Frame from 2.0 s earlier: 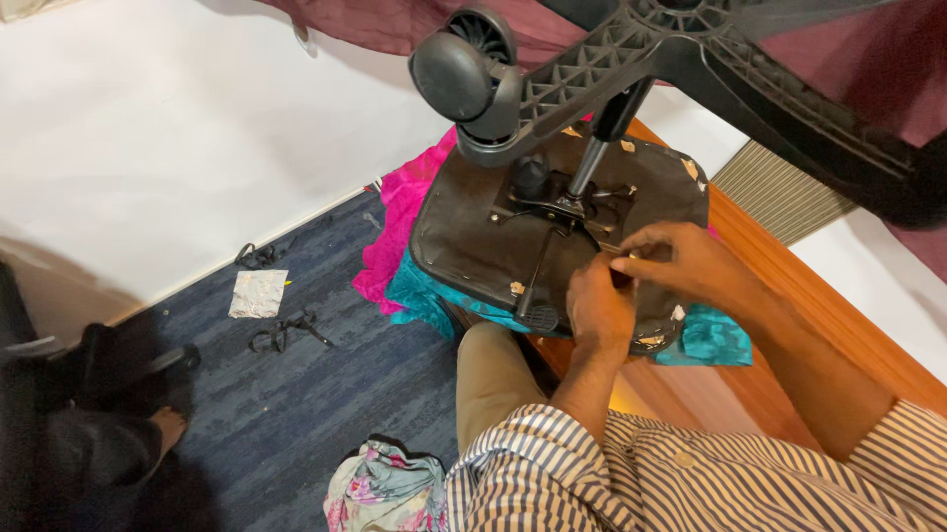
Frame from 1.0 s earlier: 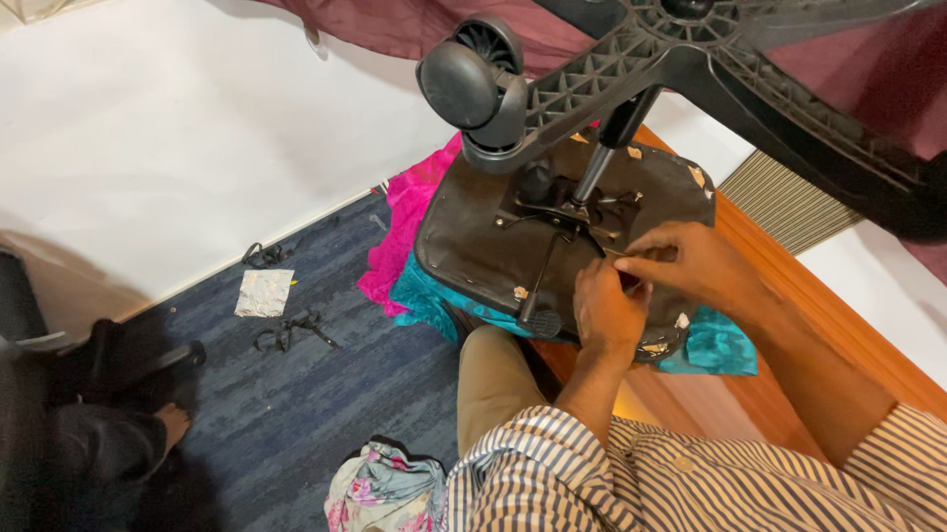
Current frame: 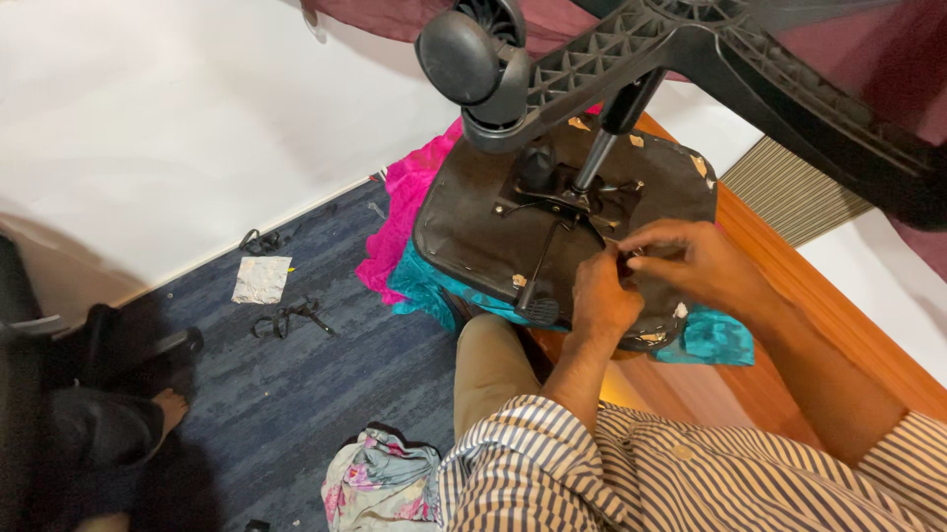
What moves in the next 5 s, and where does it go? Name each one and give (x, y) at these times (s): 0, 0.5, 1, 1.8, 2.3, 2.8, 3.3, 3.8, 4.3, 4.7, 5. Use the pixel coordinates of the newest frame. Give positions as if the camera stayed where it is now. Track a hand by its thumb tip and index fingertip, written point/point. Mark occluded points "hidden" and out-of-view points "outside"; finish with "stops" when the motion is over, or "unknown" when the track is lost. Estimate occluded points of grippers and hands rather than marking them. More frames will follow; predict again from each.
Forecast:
screwdriver with dark red handle: (626, 265) (626, 266) (623, 261) (568, 233) (546, 240) (537, 255) (540, 252) stops
left hand: (633, 278)/(629, 254) (641, 275)/(627, 255) (628, 274)/(621, 256) (541, 279)/(532, 247) (532, 291)/(515, 263) (529, 300)/(515, 272) (529, 297)/(515, 270) (524, 296)/(510, 266) (525, 303)/(514, 273) (531, 311)/(523, 279) (553, 274)/(541, 237)
right hand: (624, 261)/(619, 242) (628, 267)/(631, 249) (622, 271)/(616, 238) (577, 241)/(573, 211) (547, 242)/(545, 213) (537, 256)/(533, 229) (540, 257)/(535, 233) (541, 250)/(536, 228) (539, 254)/(535, 231) (549, 241)/(548, 212) (559, 250)/(538, 225)

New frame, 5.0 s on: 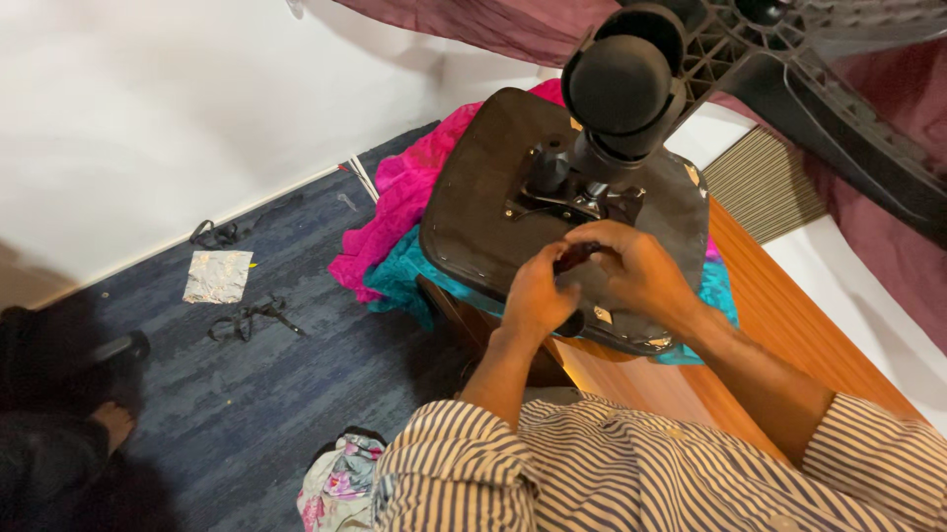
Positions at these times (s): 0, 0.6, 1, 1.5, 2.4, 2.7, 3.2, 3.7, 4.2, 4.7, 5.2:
left hand: (576, 283)/(563, 244) (578, 271)/(578, 250) stops
right hand: (593, 261)/(572, 235) (574, 256)/(566, 227) (572, 255)/(568, 242) (571, 247)/(574, 242) (572, 249)/(581, 238) (577, 254)/(568, 231) (575, 251)/(574, 233) (578, 248)/(581, 228) (573, 254)/(566, 240) (569, 251)/(562, 234) (567, 246)/(564, 240)

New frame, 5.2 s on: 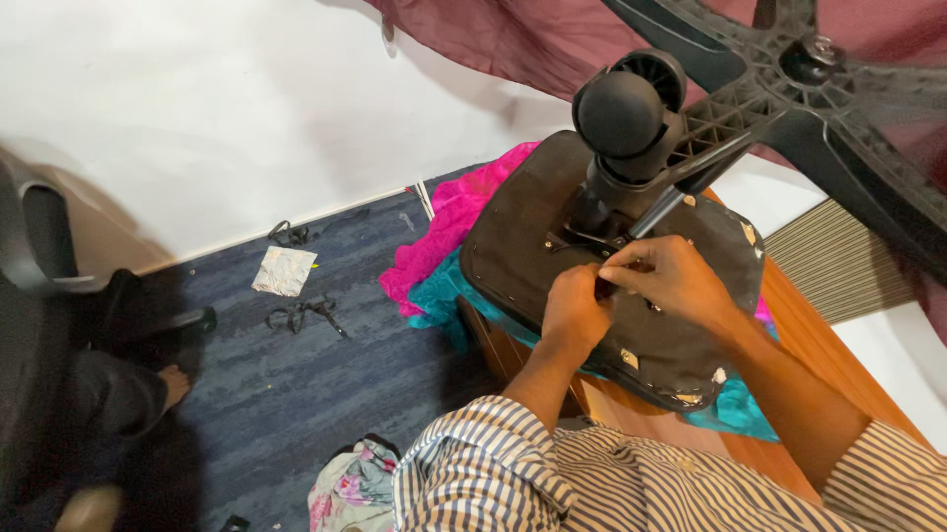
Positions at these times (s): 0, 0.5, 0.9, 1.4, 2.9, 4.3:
right hand: (602, 272)/(601, 267) (608, 277)/(607, 265) (599, 279)/(595, 252) (604, 276)/(610, 271) (587, 271)/(613, 268) (580, 279)/(616, 295)

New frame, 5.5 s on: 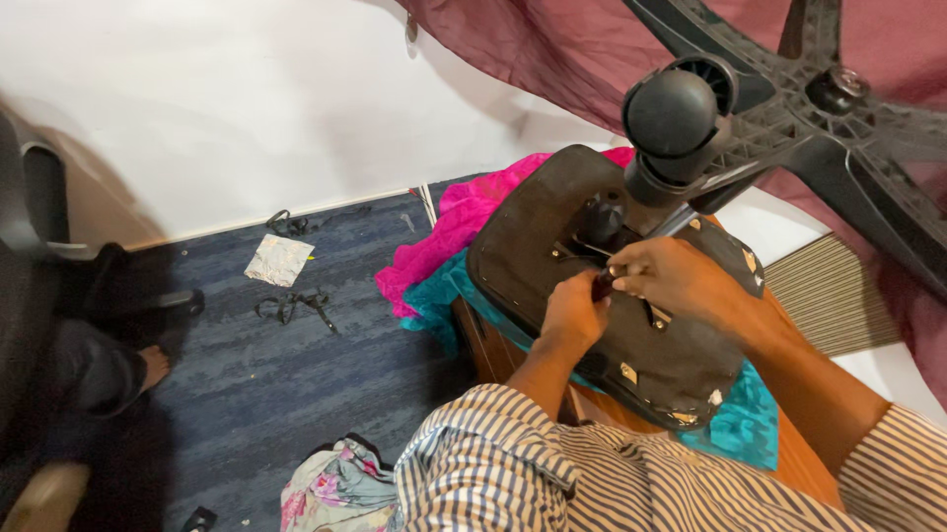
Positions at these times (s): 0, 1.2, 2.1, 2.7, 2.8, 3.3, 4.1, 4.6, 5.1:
right hand: (613, 285)/(613, 269) (612, 292)/(605, 276) (615, 288)/(619, 277) (612, 273)/(631, 286) (608, 270)/(623, 275) stops

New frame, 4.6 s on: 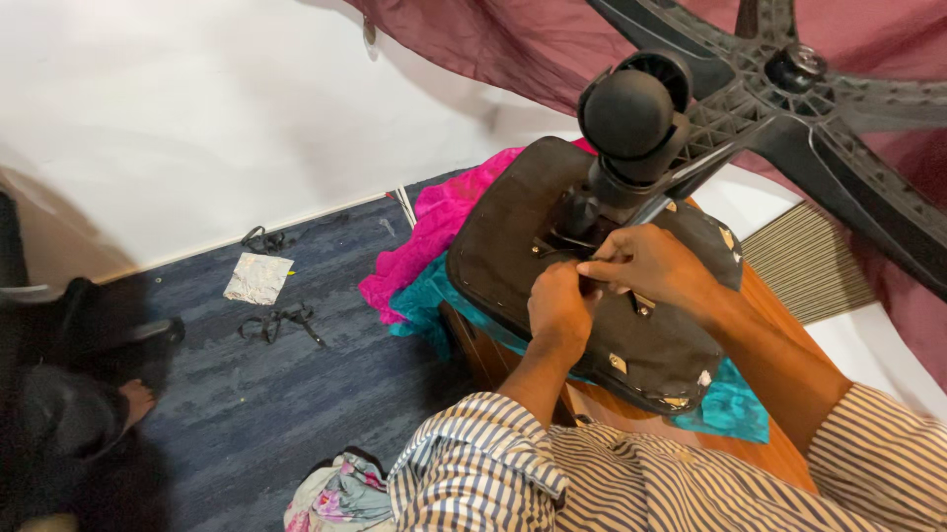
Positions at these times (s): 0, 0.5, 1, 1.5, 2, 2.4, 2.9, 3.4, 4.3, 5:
screwdriver with dark red handle: (589, 282) (592, 282) (589, 278) (590, 276) (586, 284) (588, 282) (586, 280) (583, 280) (658, 309) (711, 333)
left hand: (597, 292)/(584, 276) (603, 294)/(587, 281) (597, 289)/(588, 275) (601, 283)/(588, 276) (595, 285)/(586, 276) (589, 288)/(583, 277) (598, 287)/(586, 275) (593, 291)/(583, 282) (665, 323)/(650, 306) (658, 381)/(643, 337)
right hand: (592, 273)/(601, 271) (599, 274)/(602, 264) (598, 268)/(604, 263) (596, 270)/(601, 260) (589, 276)/(608, 277) (582, 275)/(582, 265) (591, 269)/(606, 272) (587, 276)/(608, 266) (664, 309)/(664, 286) (727, 335)/(727, 316)

